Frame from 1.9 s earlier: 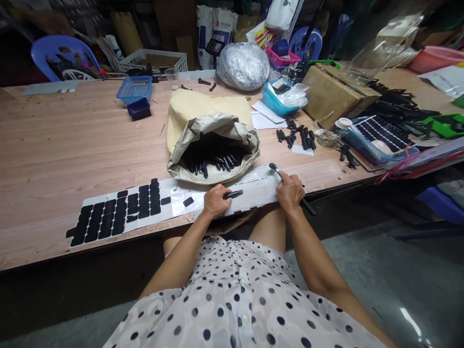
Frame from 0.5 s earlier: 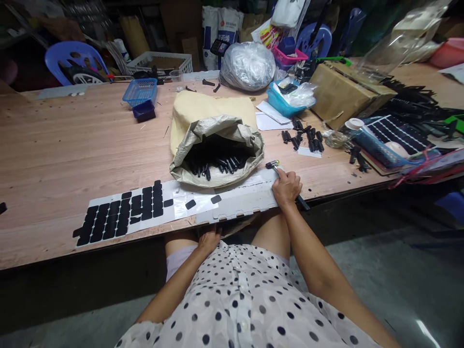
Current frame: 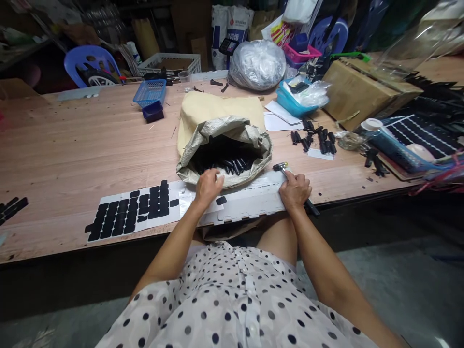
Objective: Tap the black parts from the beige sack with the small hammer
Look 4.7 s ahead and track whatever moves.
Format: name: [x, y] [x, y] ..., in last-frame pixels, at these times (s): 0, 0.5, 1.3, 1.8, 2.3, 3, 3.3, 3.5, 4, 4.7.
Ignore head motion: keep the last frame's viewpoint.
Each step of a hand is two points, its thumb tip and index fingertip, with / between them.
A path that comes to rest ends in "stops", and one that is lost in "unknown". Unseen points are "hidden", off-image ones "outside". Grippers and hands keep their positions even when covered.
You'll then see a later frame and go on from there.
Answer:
small hammer: [291, 182] [289, 180] [289, 181] [289, 181] [290, 181] [263, 199] [260, 201] [260, 201] [258, 201] [276, 191]
black plastic part: [218, 175] [217, 176] [241, 192] stops
left hand: [223, 179]/[222, 179] [220, 179]/[218, 176] [235, 197]/[241, 191] stops
right hand: [287, 181]/[283, 173] [285, 181]/[283, 173] [285, 181]/[283, 172] [286, 181]/[284, 172] [288, 180]/[287, 178] [263, 202]/[255, 190] [260, 204]/[251, 192] [261, 204]/[252, 191] [260, 204]/[251, 192] [273, 193]/[267, 181]

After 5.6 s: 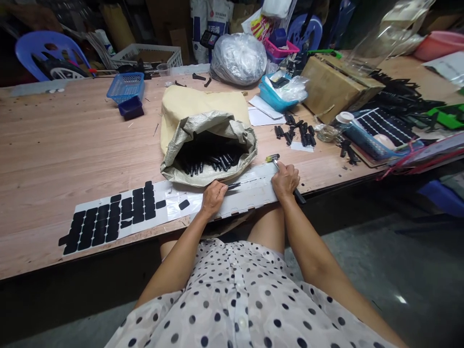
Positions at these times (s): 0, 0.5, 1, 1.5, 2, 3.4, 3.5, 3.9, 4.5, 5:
black plastic part: [231, 187] [233, 226] hidden hidden hidden hidden hidden hidden hidden hidden
left hand: [224, 185]/[226, 191] [228, 229]/[231, 227] [223, 227]/[223, 225] [239, 243]/[244, 239] [196, 163]/[197, 158] [222, 197]/[225, 184] stops

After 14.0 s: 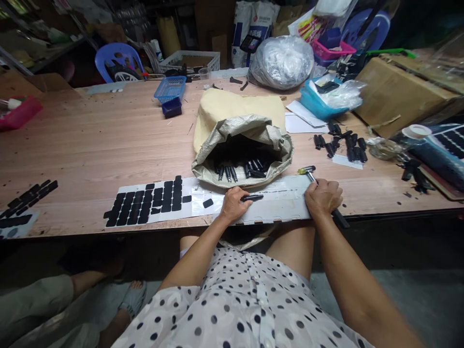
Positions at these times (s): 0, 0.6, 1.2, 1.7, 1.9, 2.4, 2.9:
small hammer: [317, 188] [319, 184] [271, 208] [270, 211] [284, 205] [320, 184] [320, 185]
left hand: [248, 201]/[249, 197] [248, 200]/[249, 196] [248, 200]/[250, 196] [247, 199]/[250, 197] [248, 200]/[249, 197] [250, 200]/[250, 198] [240, 238]/[244, 227]
right hand: [313, 183]/[312, 182] [318, 184]/[316, 184] [267, 209]/[259, 197] [266, 210]/[258, 197] [282, 203]/[275, 191] [314, 182]/[311, 174] [313, 182]/[312, 174]

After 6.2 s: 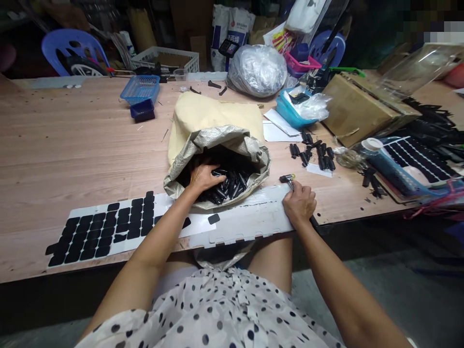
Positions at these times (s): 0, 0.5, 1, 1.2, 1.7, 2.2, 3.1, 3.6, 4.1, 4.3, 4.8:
black plastic part: hidden hidden hidden hidden hidden hidden [198, 202] [216, 200] [228, 220] stops

